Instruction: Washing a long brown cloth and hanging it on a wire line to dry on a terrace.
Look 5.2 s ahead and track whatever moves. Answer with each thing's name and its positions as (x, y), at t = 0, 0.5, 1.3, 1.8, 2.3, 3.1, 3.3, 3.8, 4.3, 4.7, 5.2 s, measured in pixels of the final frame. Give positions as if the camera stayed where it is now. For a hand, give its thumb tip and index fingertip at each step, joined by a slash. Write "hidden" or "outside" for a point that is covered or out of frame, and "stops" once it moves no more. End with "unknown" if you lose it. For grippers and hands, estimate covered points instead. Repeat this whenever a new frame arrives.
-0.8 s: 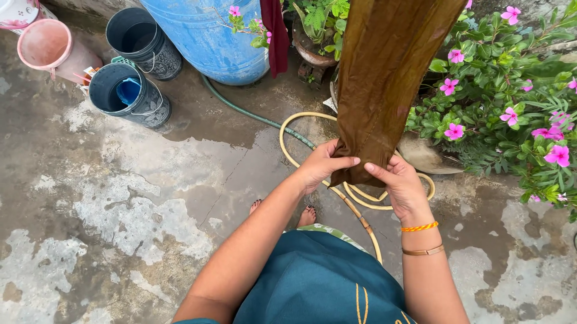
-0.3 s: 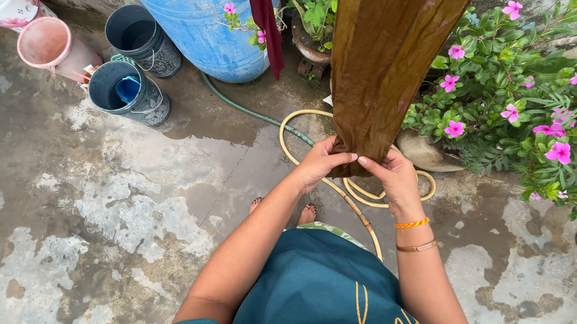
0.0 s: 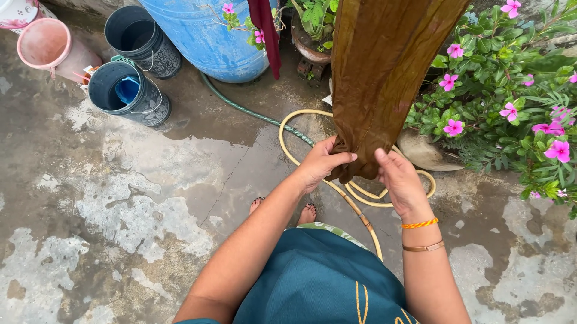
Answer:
long brown cloth: (383, 76) (383, 78) (367, 77) (383, 77) (373, 78) (368, 64) (373, 66) (376, 67) (351, 64) (376, 62) (358, 65)
left hand: (354, 157)/(357, 147) (357, 159)/(360, 149) (359, 153)/(359, 143) (355, 154)/(359, 144) (355, 149)/(357, 139) (346, 141)/(350, 131) (352, 143)/(354, 134) (334, 155)/(335, 156) (343, 155)/(343, 155) (329, 138)/(326, 151) (336, 127)/(346, 137)
right hand: (383, 150)/(376, 156) (370, 158)/(368, 149) (368, 159)/(373, 156) (388, 154)/(386, 155) (367, 161)/(372, 153) (411, 149)/(404, 150) (383, 153)/(381, 140) (360, 166)/(356, 160) (366, 157)/(356, 157) (349, 163)/(346, 165) (376, 156)/(360, 152)

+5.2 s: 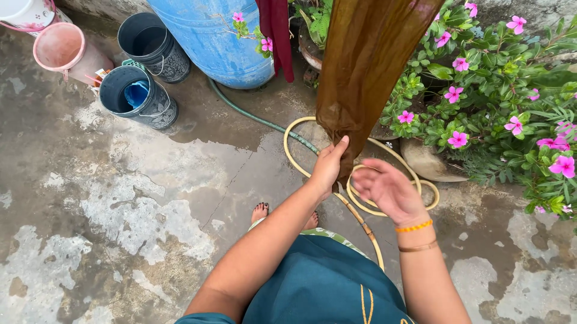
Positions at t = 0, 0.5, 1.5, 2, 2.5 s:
long brown cloth: (365, 79) (371, 73) (383, 44) (424, 18) (424, 18)
left hand: (341, 138)/(351, 148) (337, 139)/(329, 160) (307, 163)/(305, 158) (265, 158)/(262, 160) (210, 117)/(216, 121)
right hand: (380, 168)/(364, 164) (365, 159)/(355, 166) (333, 166)/(345, 160) (312, 129)/(323, 116) (282, 141)/(291, 133)

